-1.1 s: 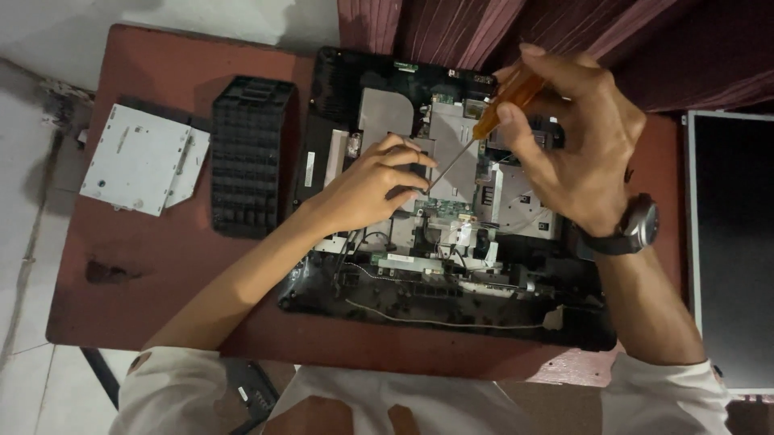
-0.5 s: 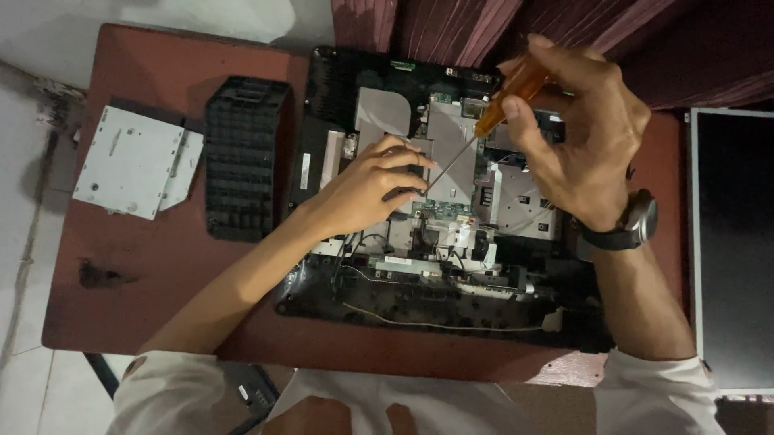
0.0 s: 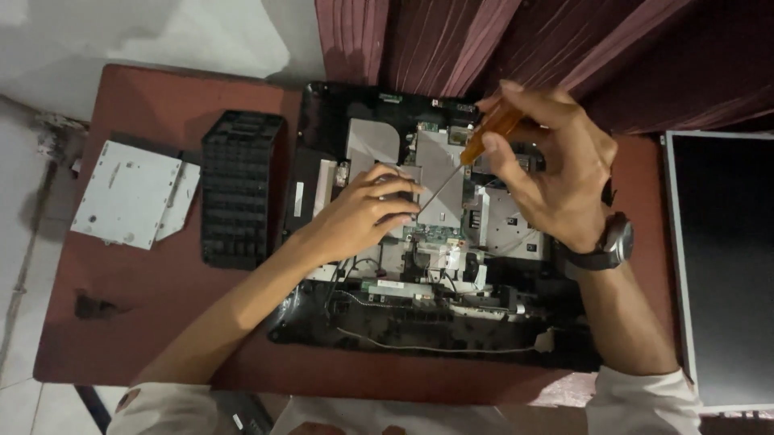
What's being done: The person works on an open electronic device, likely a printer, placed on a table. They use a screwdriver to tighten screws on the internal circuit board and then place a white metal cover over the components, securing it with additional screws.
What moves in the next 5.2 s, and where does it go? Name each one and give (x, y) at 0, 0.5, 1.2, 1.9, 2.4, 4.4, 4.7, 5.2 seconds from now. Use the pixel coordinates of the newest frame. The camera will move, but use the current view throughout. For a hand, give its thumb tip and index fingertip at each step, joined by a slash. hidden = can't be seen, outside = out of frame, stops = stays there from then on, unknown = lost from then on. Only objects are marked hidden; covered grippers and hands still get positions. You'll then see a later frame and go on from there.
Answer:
orange-handled screwdriver: (474, 147) (471, 153) (450, 188) (452, 189) (455, 186) (456, 189) (462, 185) (464, 175)
right hand: (490, 137)/(510, 95) (489, 133)/(516, 93) (432, 176)/(491, 170) (432, 164)/(532, 176) (454, 172)/(493, 161) (487, 166)/(465, 161) (463, 169)/(491, 152) (437, 166)/(509, 135)

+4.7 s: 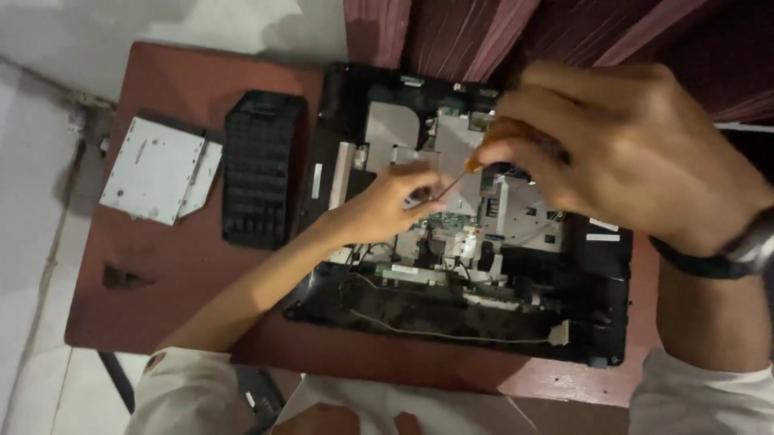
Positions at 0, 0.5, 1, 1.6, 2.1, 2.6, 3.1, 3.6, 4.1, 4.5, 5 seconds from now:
orange-handled screwdriver: (476, 162) (480, 152) (469, 170) (472, 172) (483, 151) (457, 151) (455, 153) (452, 156) (448, 149) (444, 162) (433, 156)
left hand: (443, 210)/(458, 184) (441, 206)/(440, 203) (436, 207)/(443, 205) (438, 206)/(445, 205) (418, 192)/(446, 181) (404, 198)/(428, 189) (401, 199)/(428, 190) (402, 218)/(428, 191) (403, 218)/(428, 189) (411, 215)/(428, 191) (418, 206)/(420, 202)
right hand: (478, 145)/(508, 129) (453, 141)/(527, 112) (439, 159)/(542, 147) (461, 152)/(551, 157) (480, 162)/(500, 109) (455, 173)/(463, 122) (458, 173)/(463, 121) (456, 172)/(462, 119) (444, 167)/(453, 103) (438, 155)/(508, 146) (477, 123)/(445, 118)

